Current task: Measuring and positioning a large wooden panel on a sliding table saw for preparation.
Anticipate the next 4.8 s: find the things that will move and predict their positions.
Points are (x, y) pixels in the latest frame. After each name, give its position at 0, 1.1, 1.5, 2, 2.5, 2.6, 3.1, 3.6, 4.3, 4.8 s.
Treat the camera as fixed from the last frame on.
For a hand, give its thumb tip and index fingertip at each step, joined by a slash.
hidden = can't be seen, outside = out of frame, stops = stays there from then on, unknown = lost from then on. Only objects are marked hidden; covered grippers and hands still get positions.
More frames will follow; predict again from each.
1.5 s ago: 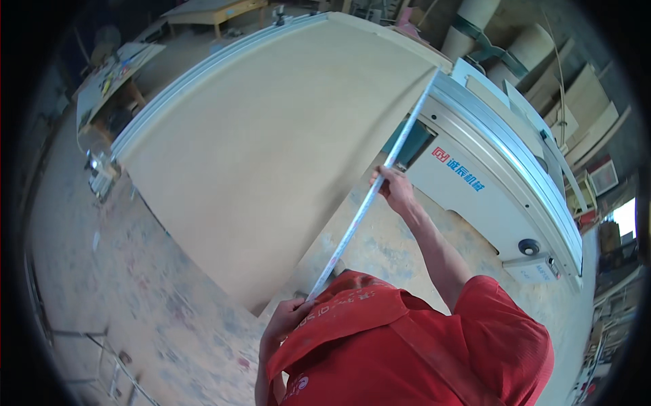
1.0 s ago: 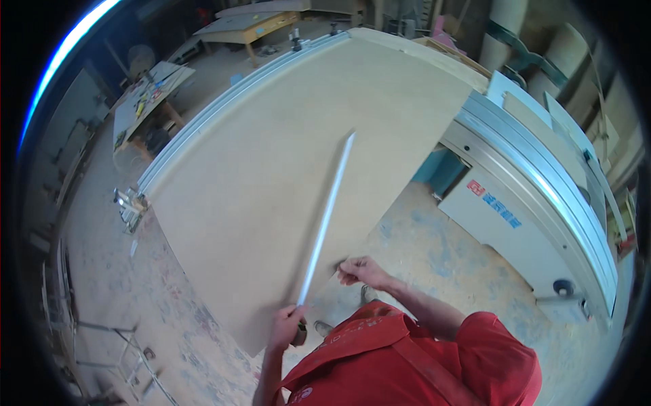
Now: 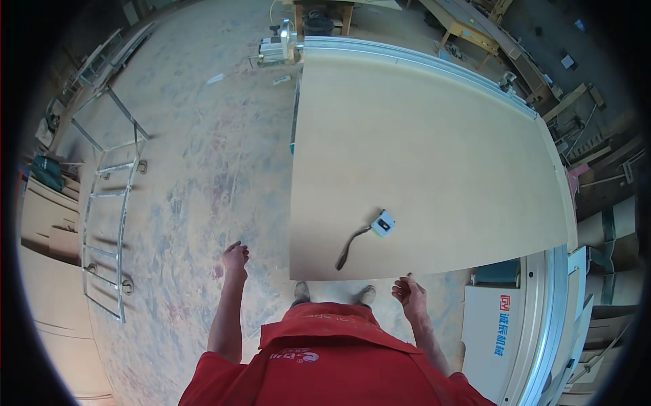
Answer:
left hand: (243, 245)/(242, 239) (244, 284)/(246, 281) (196, 254)/(198, 250) (183, 169)/(186, 168) (195, 102)/(197, 104) (203, 92)/(204, 93) (271, 48)/(272, 49) (314, 48)/(313, 49) (395, 52)/(395, 55) (446, 69)/(446, 70)
right hand: (412, 275)/(400, 279) (345, 248)/(342, 254) (237, 200)/(240, 203) (314, 67)/(315, 77) (345, 64)/(342, 76) (345, 65)/(341, 76) (384, 55)/(380, 63) (410, 48)/(405, 54) (481, 63)/(475, 68) (505, 70)/(500, 74)

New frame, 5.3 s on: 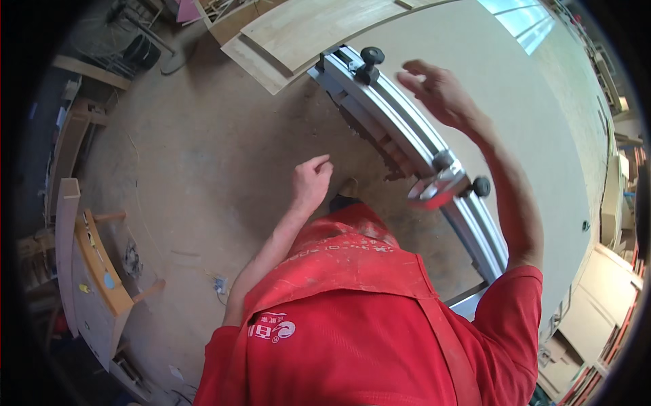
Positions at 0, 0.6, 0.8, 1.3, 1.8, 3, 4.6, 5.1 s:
fence stop with black locking knob: (370, 63) (364, 67) (363, 68) (365, 63) (363, 63) (375, 82) stops
left hand: (327, 166)/(325, 158) (368, 92)/(326, 72) (377, 95)/(331, 74) (379, 96)/(328, 77) (376, 98)/(330, 77) (330, 62)/(329, 55) (344, 72)/(346, 70) (345, 71)/(346, 70)
right hand: (402, 72)/(405, 72) (355, 72)/(376, 68) (363, 73)/(374, 67) (367, 74)/(376, 63) (375, 78)/(378, 63) (370, 100)/(373, 87) unknown

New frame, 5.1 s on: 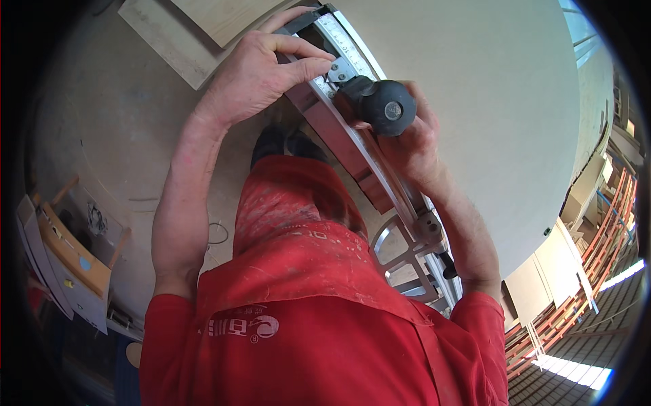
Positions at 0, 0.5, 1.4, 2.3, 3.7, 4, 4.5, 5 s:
fence stop with black locking knob: (379, 104) (378, 103) (365, 105) (346, 83) hidden (389, 118) stops

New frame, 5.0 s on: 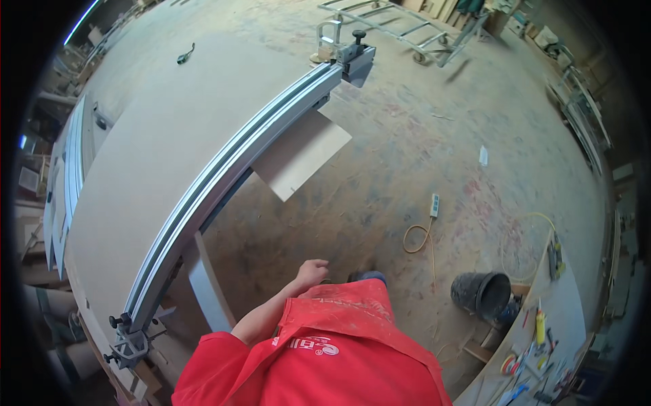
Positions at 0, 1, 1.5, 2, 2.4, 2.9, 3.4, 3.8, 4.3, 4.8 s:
large beige wooden panel: (168, 137) (168, 137) (168, 137) (168, 137) (168, 137) (195, 129) (185, 122) (179, 96) (198, 227) (198, 227)
left hand: (323, 269)/(324, 263) (409, 60)/(412, 62) (361, 29)/(361, 32) (291, 33)/(288, 37) (250, 50)/(249, 56) (224, 67)/(224, 74) (214, 64)/(215, 71) (241, 47)/(242, 55) (217, 43)/(220, 41) (174, 90)/(171, 97)
right hand: (413, 338)/(412, 341) (462, 142)/(463, 145) (390, 46)/(392, 50) (337, 34)/(341, 36) (272, 35)/(276, 36) (193, 52)/(197, 54) (188, 57)/(192, 57) (213, 44)/(216, 45) (186, 63)/(190, 64) (145, 95)/(148, 95)

